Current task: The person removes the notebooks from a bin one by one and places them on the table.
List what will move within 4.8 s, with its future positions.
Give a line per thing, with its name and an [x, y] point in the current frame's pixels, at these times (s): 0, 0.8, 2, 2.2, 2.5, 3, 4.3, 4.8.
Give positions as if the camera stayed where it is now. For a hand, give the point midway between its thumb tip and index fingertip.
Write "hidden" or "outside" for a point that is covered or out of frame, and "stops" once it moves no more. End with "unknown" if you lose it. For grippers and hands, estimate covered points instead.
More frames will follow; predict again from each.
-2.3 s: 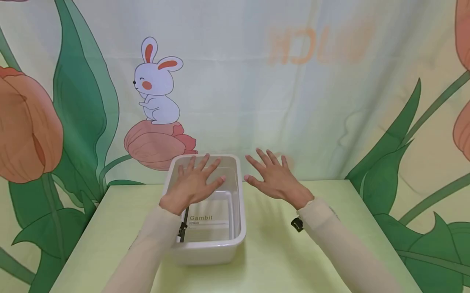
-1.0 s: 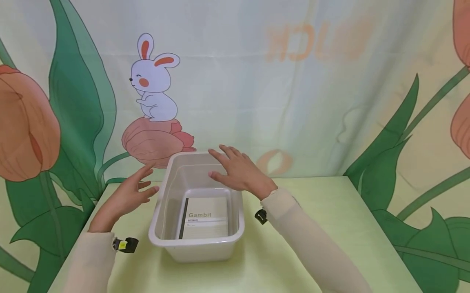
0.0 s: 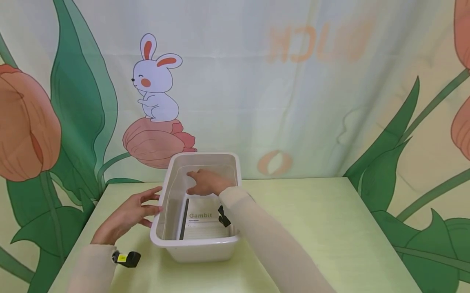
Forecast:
Gambit notebook with black spine: [206, 219] [206, 219] [202, 217] [202, 217] [201, 210] [200, 188] [286, 190] [275, 202]
right hand: [188, 178] [192, 196] [186, 195] [183, 191] [180, 179] [179, 156] [262, 160] [250, 172]

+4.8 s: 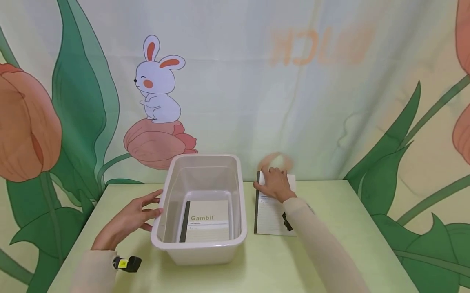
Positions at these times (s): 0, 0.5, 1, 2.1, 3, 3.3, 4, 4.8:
right hand: [250, 174] [243, 175] [246, 164] [203, 161] [189, 191] [187, 198] [188, 202] [188, 198]

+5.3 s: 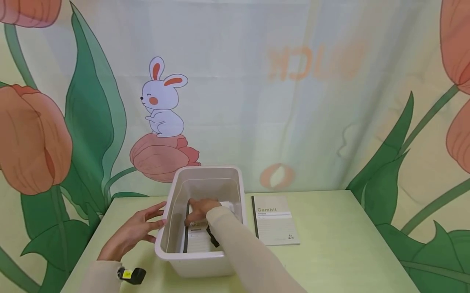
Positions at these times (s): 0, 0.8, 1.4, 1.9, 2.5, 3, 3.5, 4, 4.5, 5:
Gambit notebook with black spine: [206, 228] [211, 213] [218, 181] [270, 185] [312, 208] [314, 213] [312, 219] stops
right hand: [188, 206] [186, 180] [191, 152] [243, 160] [282, 181] [282, 186] [279, 184] [272, 176] [249, 171] [218, 175]

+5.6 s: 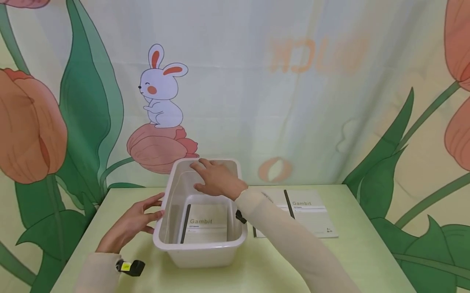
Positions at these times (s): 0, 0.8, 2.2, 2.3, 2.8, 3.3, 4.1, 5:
Gambit notebook with black spine: [206, 225] [206, 225] [203, 222] [203, 223] [203, 221] [205, 207] [214, 173] [290, 217]
right hand: [193, 172] [189, 199] [193, 203] [192, 202] [187, 197] [180, 175] [186, 143] [261, 184]

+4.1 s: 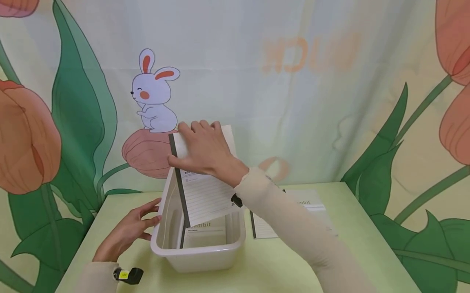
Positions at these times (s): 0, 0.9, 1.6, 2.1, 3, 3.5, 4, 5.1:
Gambit notebook with black spine: [206, 177] [282, 215] [282, 255] [281, 261] [277, 254] stops
right hand: [179, 147] [258, 185] [253, 220] [249, 224] [251, 195] [242, 171] [209, 168] [189, 191]

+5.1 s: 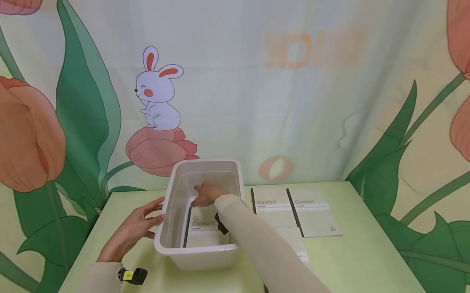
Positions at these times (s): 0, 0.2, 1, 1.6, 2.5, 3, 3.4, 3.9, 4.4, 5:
Gambit notebook with black spine: [206, 226] [206, 226] [202, 228] [203, 226] [203, 221] [204, 211] [203, 193] [229, 175] [305, 206] [331, 245]
right hand: [193, 190] [192, 197] [192, 206] [194, 204] [185, 195] [181, 174] [181, 158] [205, 146] [273, 174] [292, 207]

